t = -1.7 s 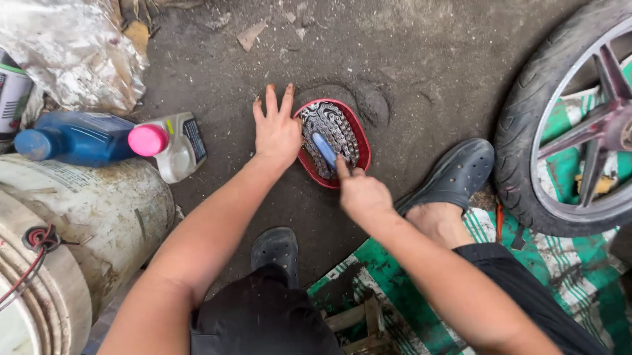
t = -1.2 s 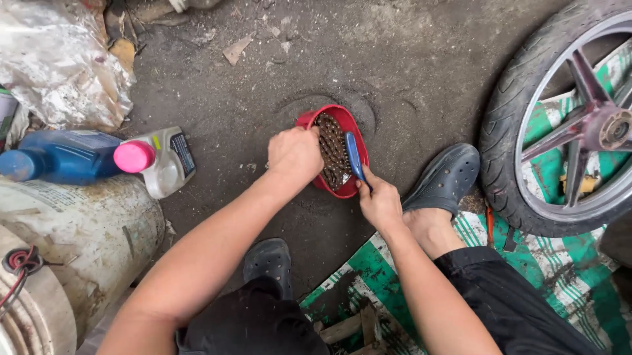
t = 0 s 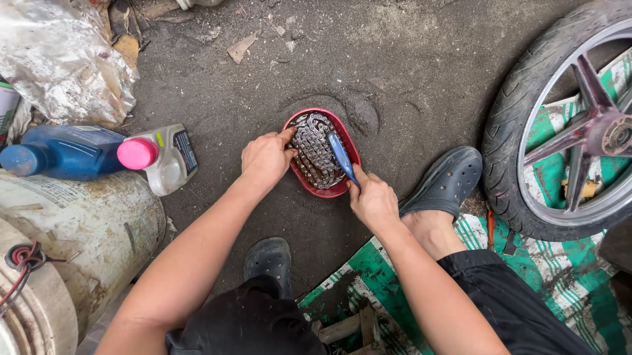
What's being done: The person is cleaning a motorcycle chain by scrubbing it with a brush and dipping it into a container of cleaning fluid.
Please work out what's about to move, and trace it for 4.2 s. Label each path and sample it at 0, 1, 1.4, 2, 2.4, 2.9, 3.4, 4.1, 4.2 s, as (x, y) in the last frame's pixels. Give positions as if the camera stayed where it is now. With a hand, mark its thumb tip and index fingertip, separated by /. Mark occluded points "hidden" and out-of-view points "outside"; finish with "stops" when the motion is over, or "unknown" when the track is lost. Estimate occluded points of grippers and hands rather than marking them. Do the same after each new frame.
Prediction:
red oval plastic tub: (322, 153) (319, 153) (318, 151) (326, 155) (326, 168) (324, 167) (322, 177) stops
coiled motorcycle chain: (317, 151) (315, 150) (322, 152) (325, 155) (326, 169) (324, 168) (319, 178) stops
blue-handled scrub brush: (344, 161) (347, 175) (348, 153) (356, 163) (357, 167) (357, 175) (346, 168) (348, 167) (396, 143)
left hand: (292, 153)/(293, 133) (289, 174)/(283, 160) (297, 145)/(293, 137) (313, 147)/(298, 136) (315, 159)/(295, 150) (301, 165)/(289, 150) (171, 138)/(170, 132) (69, 144)/(17, 120) (91, 137)/(16, 99)
right hand: (351, 184)/(353, 168) (368, 200)/(359, 173) (371, 179)/(375, 173) (367, 195)/(379, 186) (371, 195)/(380, 186) (374, 200)/(380, 187) (365, 190)/(371, 181) (378, 185)/(378, 174) (413, 167)/(417, 153)

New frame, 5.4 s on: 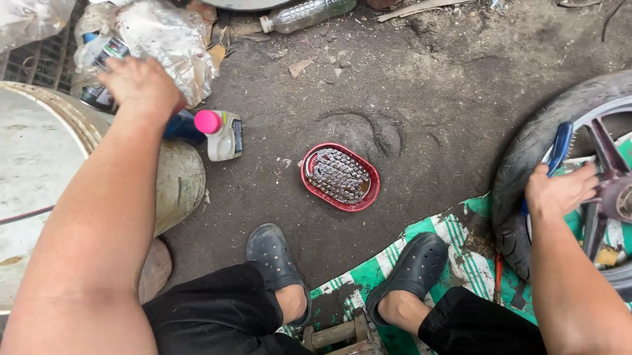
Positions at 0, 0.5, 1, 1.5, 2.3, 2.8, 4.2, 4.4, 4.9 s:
red oval plastic tub: (340, 177) (340, 177) (336, 174) (339, 175) (339, 179) (339, 180) (350, 182) (355, 176) (380, 160)
coiled motorcycle chain: (338, 177) (338, 177) (337, 173) (336, 174) (337, 179) (338, 180) (352, 183) (357, 178) (382, 164)
blue-handled scrub brush: (553, 161) (544, 178) stops
small grey plastic oil bottle: (223, 136) (224, 140) (244, 147) (284, 161) (284, 169) (283, 169) (285, 174) hidden hidden
pink bottle cap: (207, 121) (222, 127) (237, 133) (281, 153) (285, 159) stops
left hand: (175, 97)/(143, 61) (210, 111)/(205, 108) (232, 141)/(233, 130) (285, 167)/(284, 139) (300, 163)/(281, 149) (303, 161)/(278, 151) (304, 165)/(278, 155) (298, 168)/(286, 146) (303, 160)/(288, 146)
right hand: (544, 165)/(587, 164) (373, 184)/(383, 172) (373, 186)/(374, 187) (370, 193)/(375, 173) (369, 197)/(368, 174) (370, 198)/(367, 176) (387, 193)/(381, 172) (396, 183)/(389, 163) (433, 167)/(422, 145)

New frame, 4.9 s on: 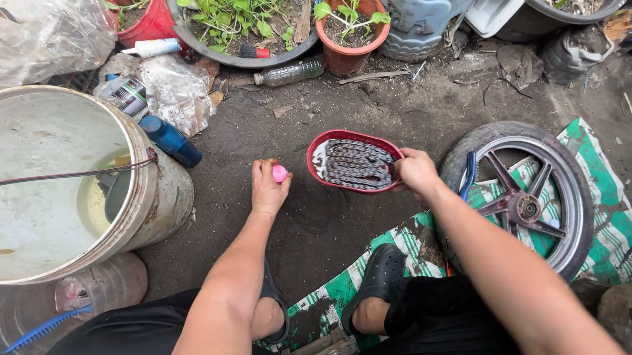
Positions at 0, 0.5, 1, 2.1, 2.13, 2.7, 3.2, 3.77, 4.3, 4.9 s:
red oval plastic tub: (355, 161) (358, 152) (351, 157) (330, 154) (329, 154) (326, 155) (324, 151) (321, 151) stops
coiled motorcycle chain: (357, 163) (360, 155) (355, 159) (335, 155) (334, 155) (329, 155) (327, 151) (324, 149) (321, 150) (317, 149)
pink bottle cap: (279, 174) (288, 174) (284, 173) (221, 175) (220, 174) (219, 172) (221, 171) (220, 170) (249, 171) hidden
left hand: (289, 177)/(278, 163) (294, 183)/(286, 164) (292, 175)/(283, 161) (231, 181)/(223, 164) (231, 180)/(222, 164) (229, 179)/(221, 161) (228, 177)/(220, 159) (230, 177)/(220, 161) (257, 178)/(255, 157) (326, 168)/(292, 144)
right hand: (394, 170)/(384, 157) (398, 161)/(389, 149) (391, 161)/(382, 147) (367, 154)/(361, 139) (366, 154)/(360, 138) (364, 148)/(358, 134) (363, 146)/(356, 130) (359, 142)/(353, 126) (351, 143)/(345, 124) (351, 142)/(346, 123)

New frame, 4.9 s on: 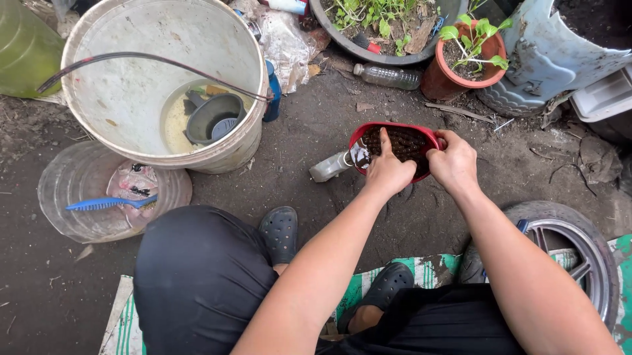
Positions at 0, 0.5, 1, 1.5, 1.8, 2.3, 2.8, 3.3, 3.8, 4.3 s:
red oval plastic tub: (395, 151) (395, 147) (395, 146) (394, 146) (392, 145) (386, 145) (389, 148) (419, 165) (402, 194) (396, 196)
coiled motorcycle chain: (401, 147) (386, 142) (383, 142) (379, 144) (378, 146) (374, 148) (379, 150) (418, 164) (401, 192) (396, 192)
pink bottle cap: hidden hidden hidden hidden hidden hidden hidden (408, 179) (378, 154) (369, 158)
left hand: (410, 166)/(381, 133) (412, 156)/(395, 132) (409, 159)/(391, 127) (408, 161)/(388, 129) (407, 164)/(387, 128) (402, 169)/(382, 133) (405, 173)/(387, 136) (411, 180)/(414, 158) (371, 167)/(376, 146) (362, 172)/(365, 152)
right hand: (433, 154)/(433, 135) (435, 155)/(436, 133) (433, 153)/(435, 128) (430, 156)/(434, 125) (426, 158)/(430, 124) (418, 164)/(422, 127) (428, 165)/(431, 133) (447, 184)/(444, 174) (409, 224)/(411, 217) (389, 208)/(403, 207)

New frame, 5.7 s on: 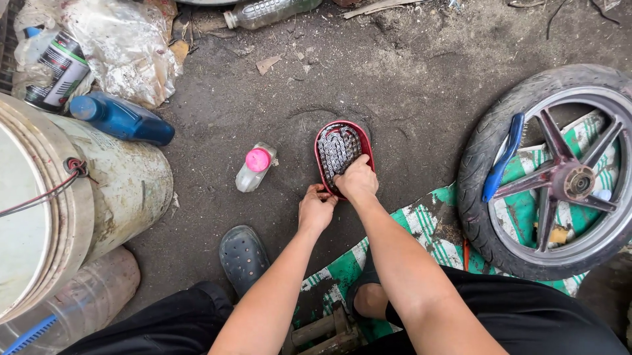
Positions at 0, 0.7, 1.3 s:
coiled motorcycle chain: (340, 153) (399, 160) (491, 143)
left hand: (335, 197)/(326, 190) (335, 185)/(328, 176) (319, 172)/(321, 170)
right hand: (337, 178)/(360, 165) (413, 177)/(421, 182) (500, 179)/(484, 190)

